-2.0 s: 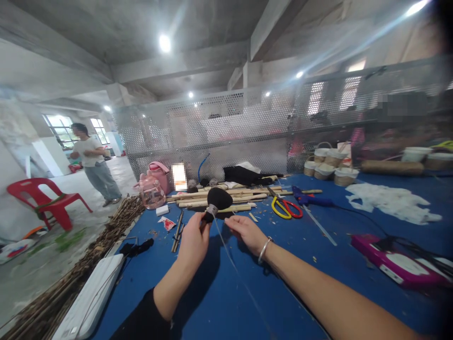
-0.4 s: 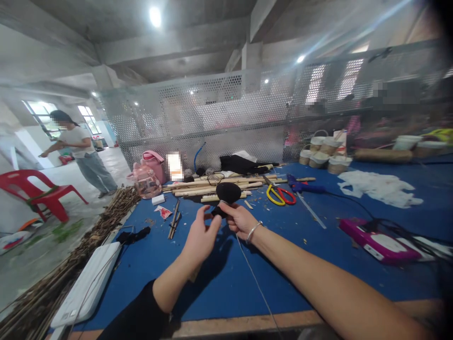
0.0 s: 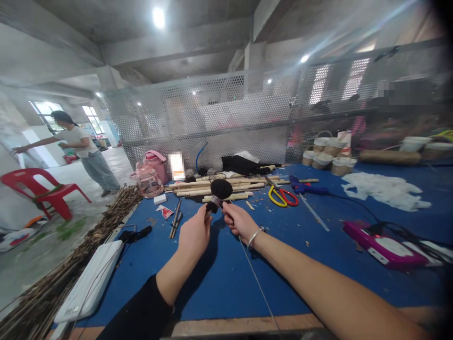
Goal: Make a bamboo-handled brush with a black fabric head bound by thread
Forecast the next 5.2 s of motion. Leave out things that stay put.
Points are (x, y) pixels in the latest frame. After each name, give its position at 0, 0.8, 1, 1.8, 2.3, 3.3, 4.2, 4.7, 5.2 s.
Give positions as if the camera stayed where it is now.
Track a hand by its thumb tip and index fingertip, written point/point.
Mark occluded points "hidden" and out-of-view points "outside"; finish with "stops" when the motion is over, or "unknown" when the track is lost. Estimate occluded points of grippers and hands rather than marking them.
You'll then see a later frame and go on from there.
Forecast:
bamboo brush with black fabric head: (215, 202) (216, 200) (220, 203) (218, 204) (211, 201) (215, 206) (219, 207) (221, 208) (200, 197)
gray binding thread: (253, 272) (254, 273) (255, 273) (259, 276) (262, 278) (260, 280) (257, 276) (258, 280) (234, 259)
left hand: (208, 217)/(208, 206) (206, 210)/(206, 210) (211, 212)/(210, 220) (210, 220)/(212, 205) (210, 214)/(211, 207) (208, 221)/(209, 211) (219, 219)/(217, 220) (215, 223)/(217, 207) (200, 209)/(198, 197)

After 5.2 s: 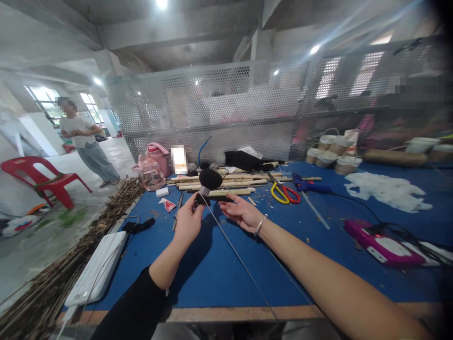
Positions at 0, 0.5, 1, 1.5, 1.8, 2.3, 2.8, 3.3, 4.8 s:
bamboo brush with black fabric head: (204, 193) (202, 192) (204, 194) (205, 194) (206, 195) (215, 199) (209, 194) (222, 198) (221, 194)
gray binding thread: (236, 253) (234, 256) (231, 249) (229, 245) (227, 242) (225, 234) (247, 249) (252, 261) (260, 260)
left hand: (204, 204)/(201, 193) (204, 203)/(200, 193) (208, 204)/(201, 196) (209, 204)/(201, 196) (209, 206)/(202, 197) (208, 213)/(208, 198) (209, 206)/(208, 197) (217, 210)/(224, 216) (221, 206)/(215, 204)
right hand: (226, 212)/(228, 196) (237, 206)/(236, 185) (235, 197)/(240, 177) (242, 205)/(242, 175) (241, 191)/(241, 192) (215, 216)/(216, 220) (224, 204)/(238, 221) (227, 200)/(237, 215) (227, 199)/(239, 212)

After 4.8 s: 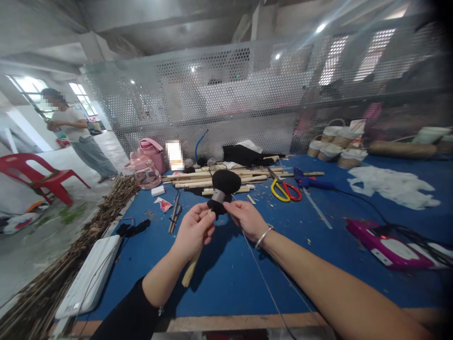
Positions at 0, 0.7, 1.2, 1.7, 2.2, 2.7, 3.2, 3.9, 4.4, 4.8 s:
bamboo brush with black fabric head: (218, 197) (220, 203) (182, 197) (188, 201) (190, 201) (194, 203) (195, 204) (195, 205) (215, 199) (212, 194)
gray binding thread: (260, 269) (269, 286) (257, 277) (248, 269) (231, 260) (229, 256) (247, 214) (249, 184) (244, 276) (248, 278)
left hand: (217, 212)/(212, 208) (221, 203)/(222, 212) (184, 193)/(186, 202) (189, 198)/(190, 207) (190, 200)/(192, 210) (193, 202)/(195, 210) (195, 202)/(197, 211) (198, 202)/(197, 213) (218, 206)/(212, 211) (215, 201)/(210, 199)

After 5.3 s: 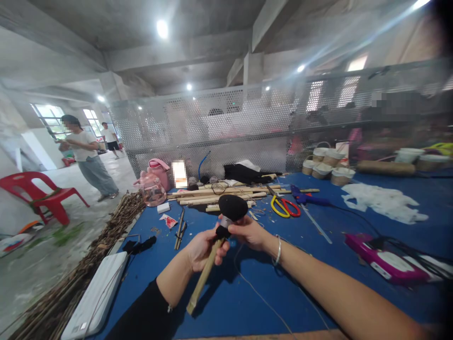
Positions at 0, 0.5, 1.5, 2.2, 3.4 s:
gray binding thread: (248, 281) (240, 274) (254, 285) (251, 274) (268, 291)
left hand: (220, 224)/(226, 237) (224, 236)/(220, 219) (221, 226)/(219, 229) (223, 233)/(226, 227) (222, 231)/(215, 218)
right hand: (228, 228)/(226, 225) (223, 218)/(227, 223) (228, 222)/(230, 224) stops

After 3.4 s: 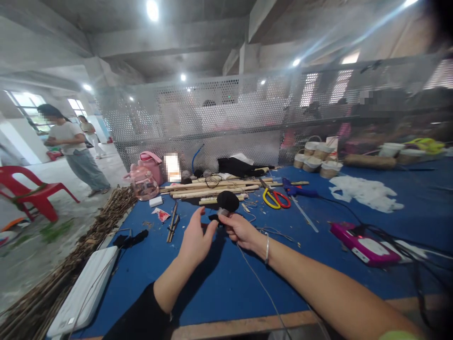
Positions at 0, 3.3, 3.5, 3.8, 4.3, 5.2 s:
bamboo brush with black fabric head: (222, 213) (205, 213) (203, 209) (204, 210) (203, 207) (212, 210)
gray binding thread: (258, 279) (244, 272) (241, 269) (244, 270) (251, 273) (252, 271)
left hand: (214, 223)/(208, 211) (205, 210)/(204, 224) (205, 210)/(203, 222) (207, 214)/(204, 226) (201, 207)/(203, 220) (213, 224)/(211, 216)

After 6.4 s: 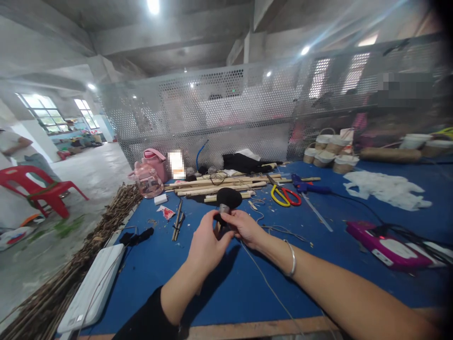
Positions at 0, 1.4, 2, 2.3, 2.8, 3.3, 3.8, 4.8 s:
bamboo brush with black fabric head: (224, 211) (221, 210) (161, 195) (162, 194) (177, 195) (176, 196) (179, 199) (209, 198)
gray binding thread: (264, 278) (278, 284) (227, 255) (223, 268) (218, 282) (221, 270) (295, 210) (241, 256)
left hand: (226, 229)/(218, 212) (223, 221)/(215, 210) (168, 196)/(167, 202) (168, 197)/(167, 202) (183, 200)/(182, 204) (183, 201)/(183, 204) (185, 201)/(185, 206) (208, 207)/(212, 200)
right hand: (220, 214)/(224, 221) (221, 215)/(220, 216) outside unknown

